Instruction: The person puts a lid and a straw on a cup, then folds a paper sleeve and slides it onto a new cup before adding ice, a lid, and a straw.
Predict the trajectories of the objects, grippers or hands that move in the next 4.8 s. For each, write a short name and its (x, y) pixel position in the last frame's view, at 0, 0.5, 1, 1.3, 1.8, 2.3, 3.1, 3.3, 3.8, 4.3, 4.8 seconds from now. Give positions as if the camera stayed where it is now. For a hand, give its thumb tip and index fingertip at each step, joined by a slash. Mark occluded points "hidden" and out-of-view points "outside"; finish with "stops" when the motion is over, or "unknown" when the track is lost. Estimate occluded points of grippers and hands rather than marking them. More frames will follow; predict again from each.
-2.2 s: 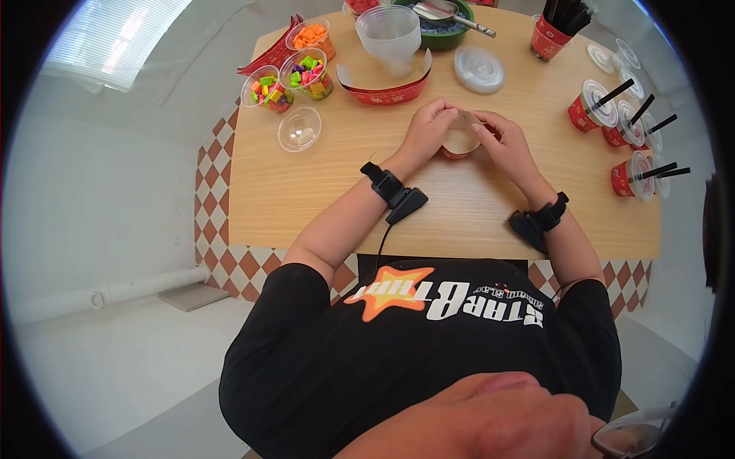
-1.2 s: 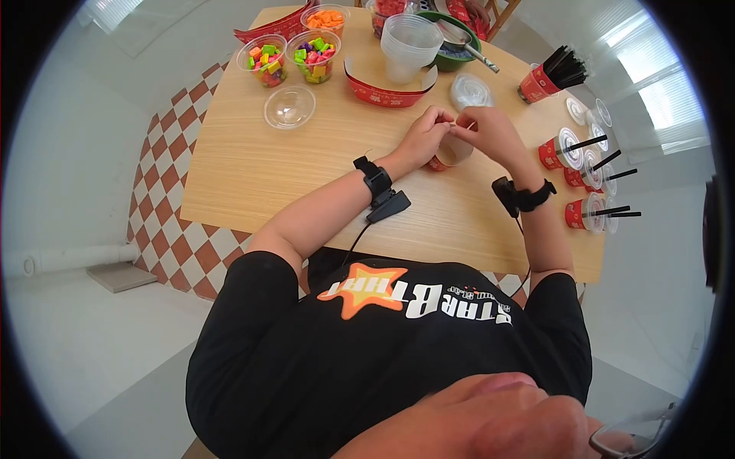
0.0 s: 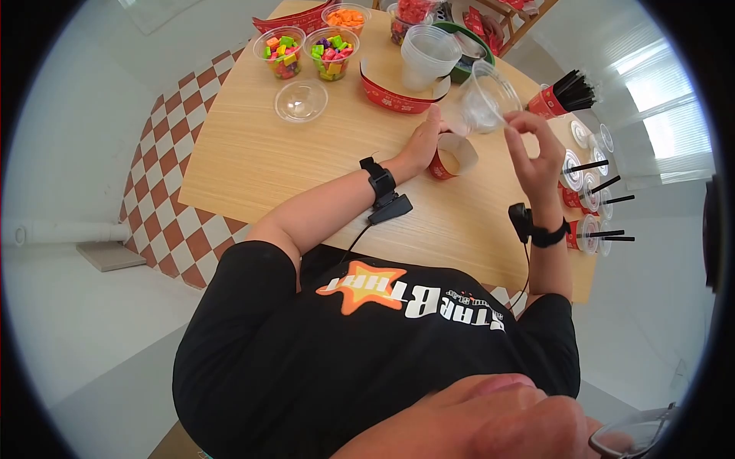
clear plastic cup: (487, 99) (456, 152) stops
metal ice scoop: (471, 49) (471, 49) (471, 47) (488, 41) (477, 51) (476, 49) (485, 54) (485, 54) (477, 52) (483, 51) (510, 143)
left hand: (433, 105)/(464, 132) (442, 115)/(464, 131) stops
right hand: (508, 127)/(512, 123) (474, 173)/(477, 160) (488, 67)/(490, 60) (511, 56)/(509, 54) (497, 64)/(492, 57) (492, 66)/(490, 62) (510, 62)/(503, 58) (507, 58)/(498, 52) (496, 64)/(490, 61) (498, 74)/(493, 67) (547, 152)/(541, 137)

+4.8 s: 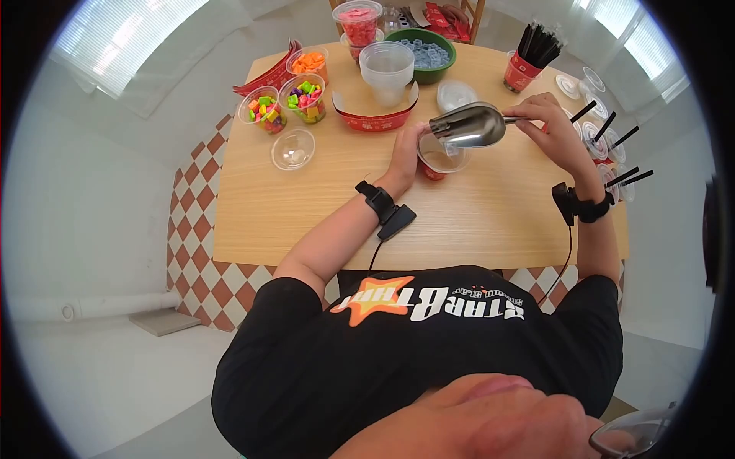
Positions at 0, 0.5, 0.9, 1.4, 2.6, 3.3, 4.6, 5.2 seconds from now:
metal ice scoop: (471, 125) (440, 44) (428, 49) stops
clear flat cup lid: hidden hidden hidden (452, 98) (431, 145) (438, 146) stops
black straw: hidden hidden hidden hidden hidden hidden (546, 47) (517, 48)
right hand: (521, 118)/(510, 105) (474, 49)/(472, 46) (469, 57)/(472, 56) (462, 117)/(462, 112) (446, 144)/(441, 117) (446, 149)/(442, 115) (551, 49)/(558, 43) (575, 40)/(576, 31)

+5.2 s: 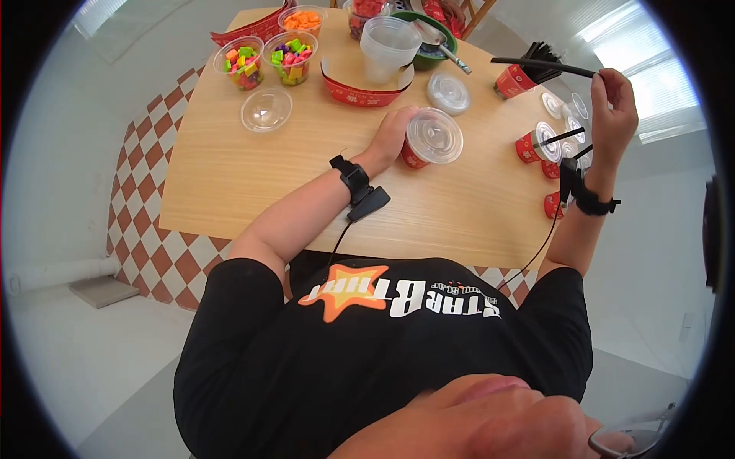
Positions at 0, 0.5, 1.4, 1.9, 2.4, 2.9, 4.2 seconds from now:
red paper cup sleeve: (417, 153) (417, 153) (512, 189) (533, 194) (532, 192) (543, 195) (543, 195)
clear plastic cup: (427, 142) (427, 143) (519, 183) (539, 188) (541, 189) (549, 191) (549, 191)
clear flat cup lid: (434, 135) (436, 136) (522, 179) (544, 184) (549, 186) stops
black straw: (544, 65) (452, 126) (540, 180) (557, 183) (571, 184) stops
clear plastic cup: hidden hidden hidden hidden hidden (470, 81) (502, 113)
left hand: (413, 107)/(434, 121) (414, 107)/(436, 120) (428, 113)/(443, 121) (496, 208)/(513, 202) (554, 394)/(582, 395) (510, 304)/(522, 304) (443, 122)/(450, 117)
right hand: (594, 76)/(597, 69) (478, 119)/(480, 107) (515, 199)/(553, 172) (538, 198)/(564, 188) (540, 199)/(559, 187) (498, 180)/(513, 159) (474, 147)/(466, 139)

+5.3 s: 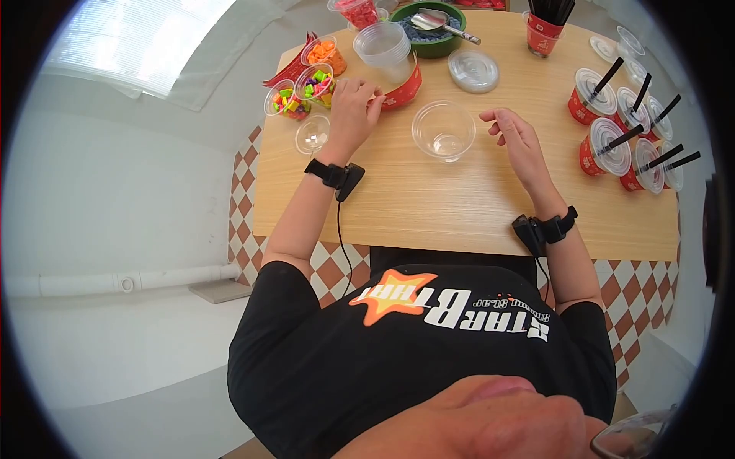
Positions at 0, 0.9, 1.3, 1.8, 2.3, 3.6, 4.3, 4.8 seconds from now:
clear plastic cup: (443, 131) (443, 131) (443, 131) (443, 131) (443, 131) (443, 131) (443, 131) (423, 137)
red paper cup sleeve: (397, 92) (447, 160) (437, 160) (449, 168) (447, 170) (439, 172) (449, 177) (421, 163)
left hand: (381, 99)/(377, 95) (384, 147)/(366, 122) (354, 138)/(375, 98) (420, 201)/(440, 161) (423, 208)/(443, 165) (419, 209)/(436, 163) (427, 159)/(435, 151) (385, 153)/(397, 148)
right hand: (499, 113)/(482, 119) (498, 158)/(508, 105) (491, 187)/(506, 129) (466, 210)/(486, 151) (460, 211)/(484, 156) (454, 220)/(474, 169) (455, 167)/(460, 157) (443, 153)/(452, 132)

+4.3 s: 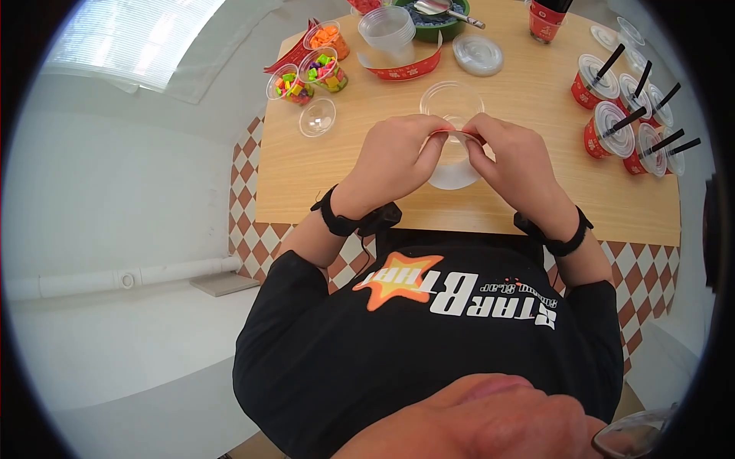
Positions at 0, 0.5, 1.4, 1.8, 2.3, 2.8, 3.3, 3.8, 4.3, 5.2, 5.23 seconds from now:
metal ice scoop: (436, 7) (436, 7) (436, 7) (436, 7) (430, 4) outside outside (432, 3) (427, 3) (435, 4) (435, 4)
clear plastic cup: (451, 107) (441, 108) (422, 84) (431, 104) stops
red paper cup sleeve: (455, 160) (419, 146) (446, 120) (440, 118) stops
left hand: (440, 134)/(448, 126) (398, 128)/(409, 125) (400, 76)/(435, 77) (408, 82)/(435, 75) (414, 89)/(437, 77) (417, 91)/(439, 78) (418, 92)/(439, 81) stops
right hand: (469, 142)/(473, 132) (456, 129)/(464, 108) (457, 117)/(453, 100) (450, 97)/(447, 70) (454, 15)/(457, 7) outside outside outside outside outside outside

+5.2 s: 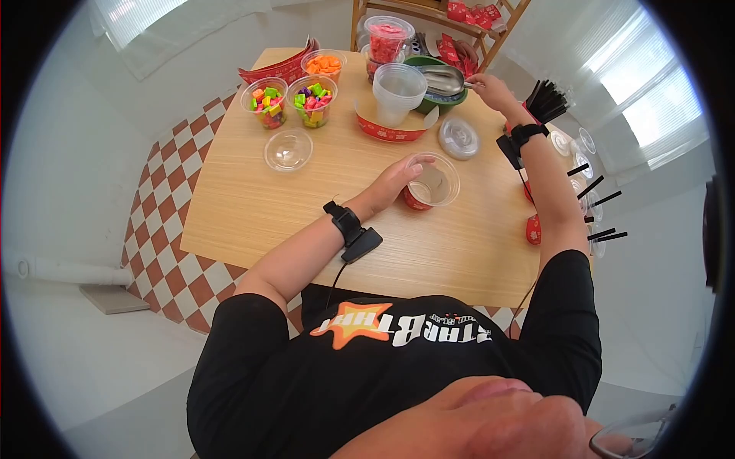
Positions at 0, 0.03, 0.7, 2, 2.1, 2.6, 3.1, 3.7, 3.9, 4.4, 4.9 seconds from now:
metal ice scoop: (443, 80) (443, 80) (461, 85) (446, 82) stops
clear flat cup lid: (459, 138) (459, 138) (459, 138) (459, 138) (459, 138) (459, 138) (459, 137) (478, 138) (451, 175) (431, 180) (433, 181)
left hand: (420, 166)/(434, 161) (420, 166)/(434, 161) (419, 167)/(435, 162) (414, 161)/(433, 165) (414, 161)/(433, 165) (416, 165)/(433, 160) (416, 164)/(435, 161) (412, 158)/(435, 162) (409, 155)/(431, 158) (417, 169)/(434, 160) (420, 171)/(434, 160)
right hand: (471, 86)/(468, 82) (471, 87)/(468, 83) (494, 106)/(488, 99) (468, 103)/(468, 92) (472, 110)/(477, 98) (480, 163)/(480, 147) (464, 155)/(464, 150) (498, 151)/(498, 139) (479, 165)/(474, 151) (436, 193)/(444, 156) (497, 133)/(511, 105)

